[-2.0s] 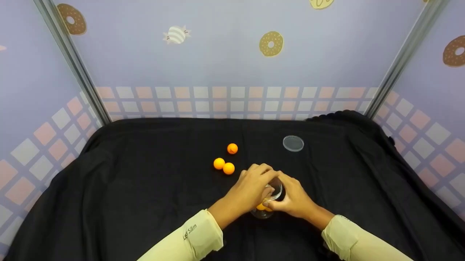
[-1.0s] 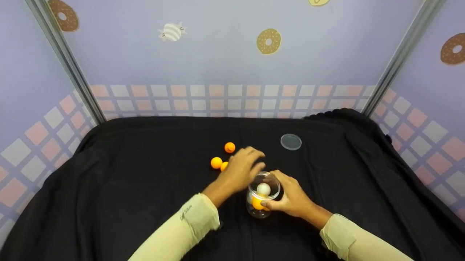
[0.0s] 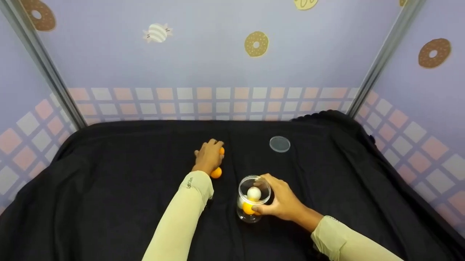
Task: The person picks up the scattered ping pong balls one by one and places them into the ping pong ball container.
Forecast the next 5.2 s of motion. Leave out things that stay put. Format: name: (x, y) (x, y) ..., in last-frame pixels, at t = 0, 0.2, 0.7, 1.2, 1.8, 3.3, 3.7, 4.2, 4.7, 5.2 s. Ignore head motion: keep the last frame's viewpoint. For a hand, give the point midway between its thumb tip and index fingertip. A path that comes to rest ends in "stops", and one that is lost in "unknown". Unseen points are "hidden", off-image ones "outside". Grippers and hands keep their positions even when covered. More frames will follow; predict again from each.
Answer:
orange ping pong ball: (221, 151) (221, 152) (220, 153) (223, 149) (234, 149) (249, 185) (249, 185) (248, 185) (247, 192) (246, 191)
left hand: (222, 146) (222, 149) (219, 149) (223, 145) (236, 146) (251, 183) stops

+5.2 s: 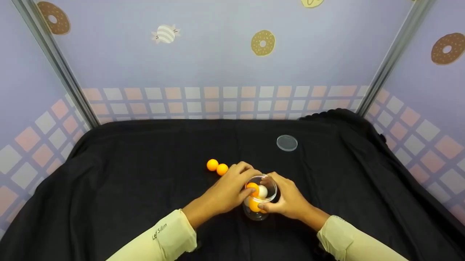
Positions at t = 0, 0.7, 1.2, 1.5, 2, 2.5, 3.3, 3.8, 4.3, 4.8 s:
orange ping pong ball: (222, 170) (222, 170) (225, 173) (225, 173) (231, 168) (248, 167) (266, 184) (267, 185) (266, 184) (267, 194)
left hand: (255, 179) (229, 164) (226, 171) (226, 172) (233, 166) (251, 166) (269, 181) stops

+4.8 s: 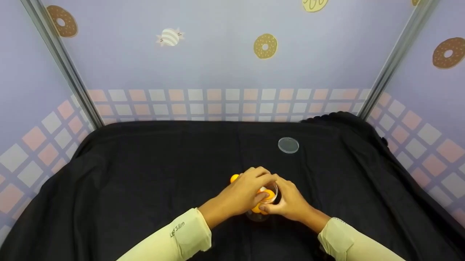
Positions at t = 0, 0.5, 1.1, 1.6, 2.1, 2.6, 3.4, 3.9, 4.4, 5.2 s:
orange ping pong ball: (235, 179) (235, 179) (235, 179) (238, 180) (237, 179) (236, 171) (253, 168) (263, 179) (264, 179) (262, 183)
left hand: (271, 184) (262, 173) (238, 167) (236, 178) (236, 177) (235, 169) (252, 166) (261, 176) (262, 177) (257, 174)

